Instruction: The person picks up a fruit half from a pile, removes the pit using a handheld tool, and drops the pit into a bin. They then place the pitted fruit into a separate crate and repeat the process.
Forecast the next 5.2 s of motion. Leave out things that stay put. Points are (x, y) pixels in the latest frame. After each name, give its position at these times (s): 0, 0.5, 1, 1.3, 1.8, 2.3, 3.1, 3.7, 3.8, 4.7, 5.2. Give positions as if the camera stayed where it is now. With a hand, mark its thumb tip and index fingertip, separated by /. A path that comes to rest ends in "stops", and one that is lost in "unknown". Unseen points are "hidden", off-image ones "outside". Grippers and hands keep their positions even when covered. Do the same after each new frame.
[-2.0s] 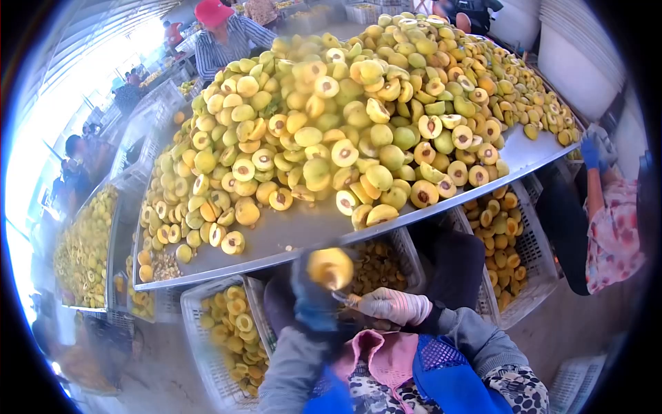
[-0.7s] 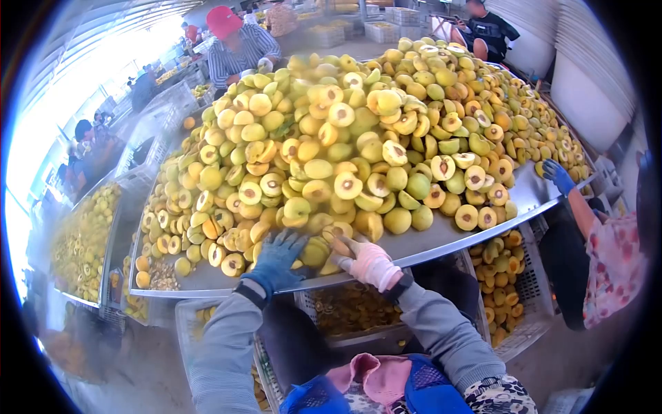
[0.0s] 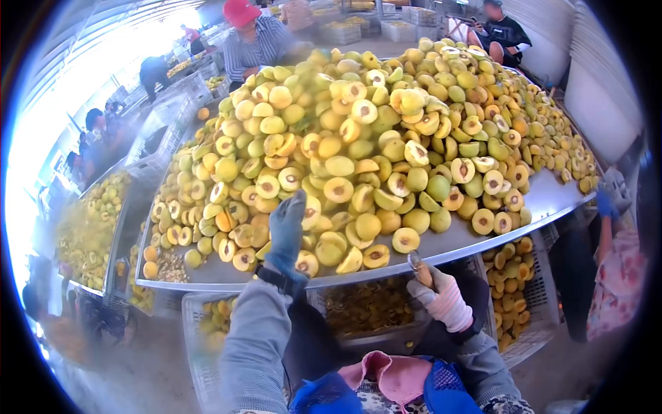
wooden-handled pitting tool: (420, 269) (378, 296) (386, 314) (383, 318) (385, 325) (360, 335) (381, 280) (384, 305) (385, 312) (391, 319) (381, 289)
yellow-green peach half: (308, 211) (351, 283) (374, 306) (375, 305) (385, 313) (290, 317) hidden hidden hidden hidden hidden
yellow peach half: hidden (323, 242) (323, 242) (323, 242) (323, 242) (323, 242) (345, 259) (374, 294) (376, 298) hidden hidden
yellow-green peach half: (331, 249) (331, 249) (331, 249) (331, 249) (331, 249) (331, 249) (331, 249) (331, 249) (331, 249) (325, 239) (347, 274)
left hand: (304, 196)/(308, 199) (366, 288)/(349, 260) (355, 285)/(378, 280) (351, 280)/(380, 280) (379, 288)/(398, 295) (293, 307)/(287, 299) (334, 256)/(351, 238) (369, 280)/(380, 271) (372, 281)/(386, 275) (339, 263)/(322, 238) (344, 269)/(348, 244)
right hand: (409, 287)/(414, 265) (376, 316)/(385, 279) (382, 331)/(393, 303) (380, 335)/(387, 311) (384, 338)/(379, 332) (365, 346)/(362, 343) (383, 299)/(388, 269) (381, 322)/(382, 297) (383, 326)/(378, 307) (388, 327)/(394, 314) (382, 309)/(385, 277)

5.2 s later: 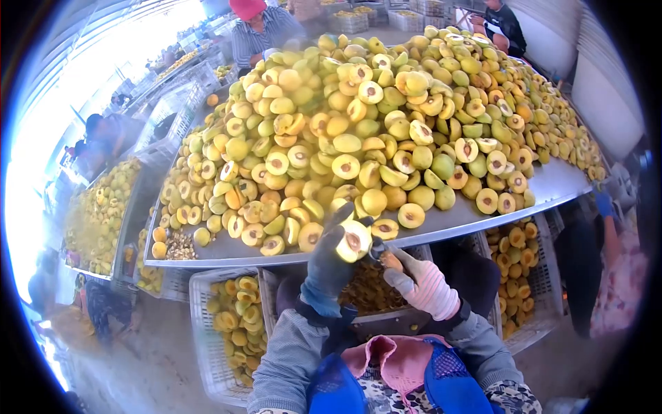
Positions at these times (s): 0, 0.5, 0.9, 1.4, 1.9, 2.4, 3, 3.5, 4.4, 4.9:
wooden-handled pitting tool: (386, 257) (387, 270) (391, 274) (391, 278) (391, 290) (389, 295) (397, 291) (378, 262) (380, 288) (386, 295)
yellow-green peach half: (353, 241) (372, 264) (379, 263) (382, 270) (387, 278) (296, 281) hidden hidden hidden hidden
yellow peach half: (311, 237) (311, 237) (311, 237) (311, 237) (311, 237) (311, 237) (320, 239) (352, 245) (375, 272) (303, 282)
left hand: (350, 232)/(354, 210) (371, 251)/(380, 238) (379, 251)/(378, 238) (382, 256)/(382, 244) (385, 251)/(404, 255) (297, 267)/(296, 261) (321, 239)/(322, 218) (354, 247)/(342, 227) (369, 255)/(378, 247) (306, 271)/(303, 261)
right hand: (387, 276)/(390, 246) (384, 287)/(392, 257) (388, 290)/(394, 263) (389, 294)/(393, 270) (391, 303)/(386, 303) (391, 310)/(391, 307) (395, 299)/(398, 286) (378, 280)/(381, 254) (381, 295)/(373, 296) (387, 308)/(381, 308)

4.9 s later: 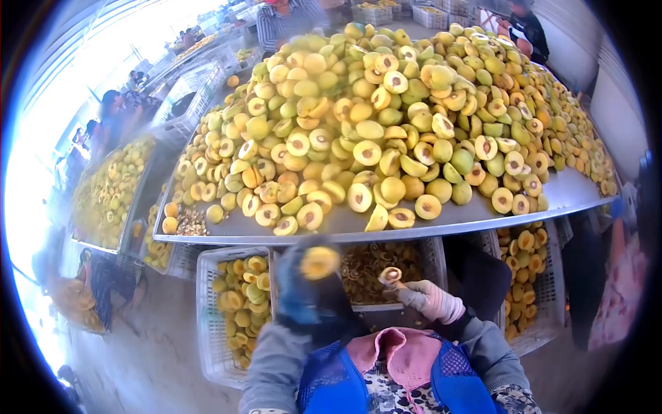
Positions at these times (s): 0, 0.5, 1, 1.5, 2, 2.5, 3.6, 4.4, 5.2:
wooden-handled pitting tool: (398, 284) (404, 279) (392, 250) (395, 270) (389, 288) (400, 278) (389, 260) (389, 279) (405, 270)
yellow peach half: (309, 216) (297, 210) (369, 234) (385, 255) (388, 251) hidden hidden hidden hidden
yellow peach half: (320, 201) (320, 201) (320, 201) (320, 201) (320, 201) (320, 201) (378, 247) (389, 266) hidden
yellow peach half: (286, 226) (286, 226) (286, 226) (286, 226) (286, 226) (286, 226) (286, 226) (286, 226) (267, 212)
left hand: (322, 251)/(320, 241) (333, 219)/(315, 205) (381, 229)/(374, 213) (368, 218)/(397, 234) (371, 211)/(394, 229) (319, 211)/(305, 186) (381, 237)/(374, 222) (385, 236)/(402, 250) (291, 231)/(277, 221)
right hand: (399, 296)/(392, 297) (403, 287)/(410, 279) (394, 269)/(402, 236) (396, 285)/(401, 263) (399, 288)/(386, 301) (401, 283)/(401, 275) (388, 275)/(396, 249) (391, 285)/(387, 302) (402, 280)/(408, 269)

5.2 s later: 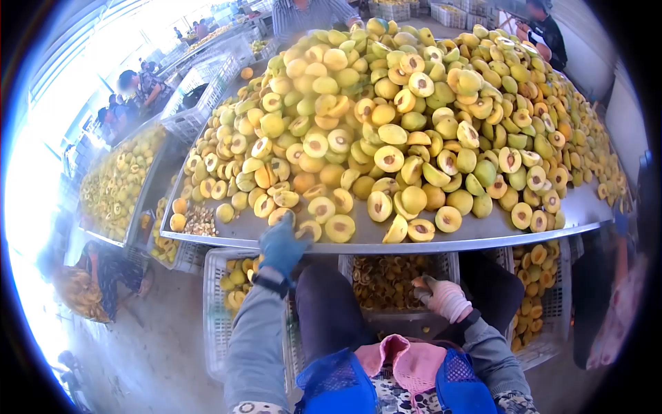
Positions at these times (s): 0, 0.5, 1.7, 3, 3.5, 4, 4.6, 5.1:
wooden-handled pitting tool: (420, 283) (389, 263) (409, 274) (420, 287) (398, 258) (396, 282) (387, 300) (410, 284)
yellow peach half: (281, 218) (348, 233) (399, 270) hidden hidden hidden hidden hidden
yellow peach half: (339, 228) (339, 228) (339, 228) (352, 218) (375, 248) (391, 271) (363, 267) hidden
left hand: (306, 238)/(290, 226) (344, 224)/(353, 217) (405, 264)/(396, 244) (359, 229)/(341, 210) (380, 242)/(369, 222) (387, 254)/(392, 244) (355, 254)/(360, 243) (324, 223)/(311, 209)
right hand: (417, 293)/(423, 281) (391, 281)/(393, 254) (405, 289)/(397, 279) (418, 296)/(423, 284) (396, 277)/(407, 245) (394, 296)/(395, 281) (389, 308)/(391, 312) (408, 295)/(414, 282)

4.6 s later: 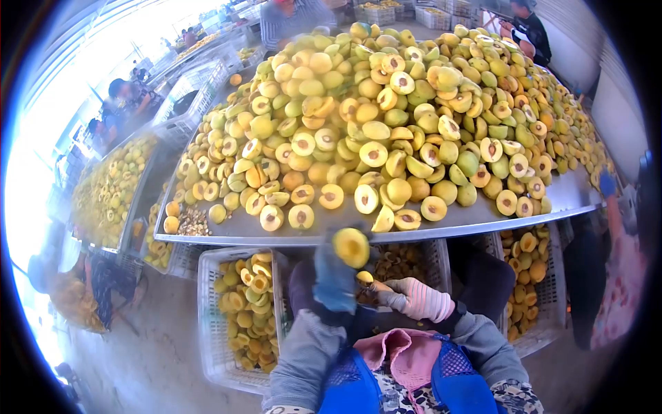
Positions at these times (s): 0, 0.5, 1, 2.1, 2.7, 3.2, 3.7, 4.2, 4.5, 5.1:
wooden-handled pitting tool: (378, 286) (400, 273) (383, 239) (398, 278) (399, 246) (399, 259) (393, 291) (385, 305) (370, 292) (393, 275)
yellow peach half: (301, 216) (308, 211) (362, 226) (306, 265) hidden hidden hidden hidden hidden hidden
yellow peach half: (331, 197) (331, 197) (331, 197) (331, 197) (334, 197) (340, 223) (375, 288) (378, 294) (323, 262) hidden
left hand: (343, 238)/(347, 229) (313, 218)/(300, 205) (366, 227)/(359, 208) (304, 251)/(306, 244) (342, 205)/(331, 190) (344, 215)/(346, 207) (372, 274)/(380, 257) (347, 244)/(383, 263) (295, 246)/(319, 243) (291, 218)/(276, 209)
right hand: (380, 291)/(382, 298) (399, 283)/(404, 271) (384, 255)/(391, 230) (401, 291)/(397, 295) (400, 260)/(400, 243) (398, 279)/(400, 252) (392, 309)/(399, 282) (387, 315)/(381, 321) (373, 301)/(377, 303) (388, 284)/(393, 267)

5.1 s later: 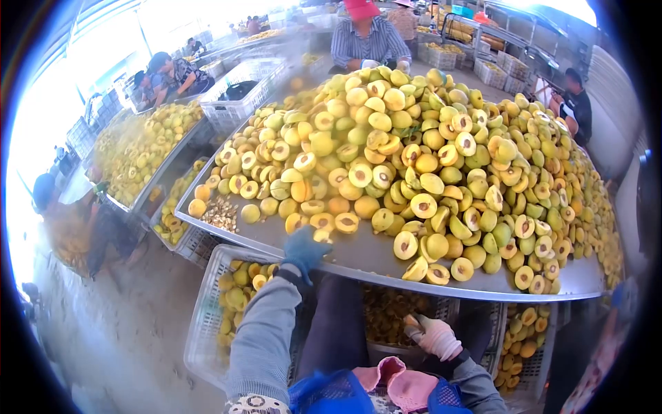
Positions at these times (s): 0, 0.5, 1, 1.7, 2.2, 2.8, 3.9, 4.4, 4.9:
wooden-handled pitting tool: (412, 322) (416, 293) (422, 312) (424, 336) (439, 322) (445, 298) (438, 324) (429, 332) (434, 317)
yellow peach half: (319, 238) (403, 285) (424, 298) (294, 286) hidden hidden hidden hidden hidden
yellow peach half: (416, 270) (416, 270) (416, 270) (416, 270) (414, 265) (427, 276) (451, 308) hidden hidden
left hand: (332, 244)/(317, 231) (411, 279)/(404, 263) (418, 278)/(431, 281) (310, 280)/(305, 277) (420, 264)/(411, 249) (437, 283)/(428, 251) (451, 288)/(460, 292) (312, 277)/(300, 265) (409, 261)/(408, 233)
right hand: (407, 329)/(413, 314) (412, 306)/(424, 282) (417, 325)/(413, 319) (420, 342)/(425, 336) (435, 330)/(439, 317) (444, 312)/(447, 294) (437, 329)/(422, 338) (426, 339)/(432, 333) (431, 327)/(432, 316)

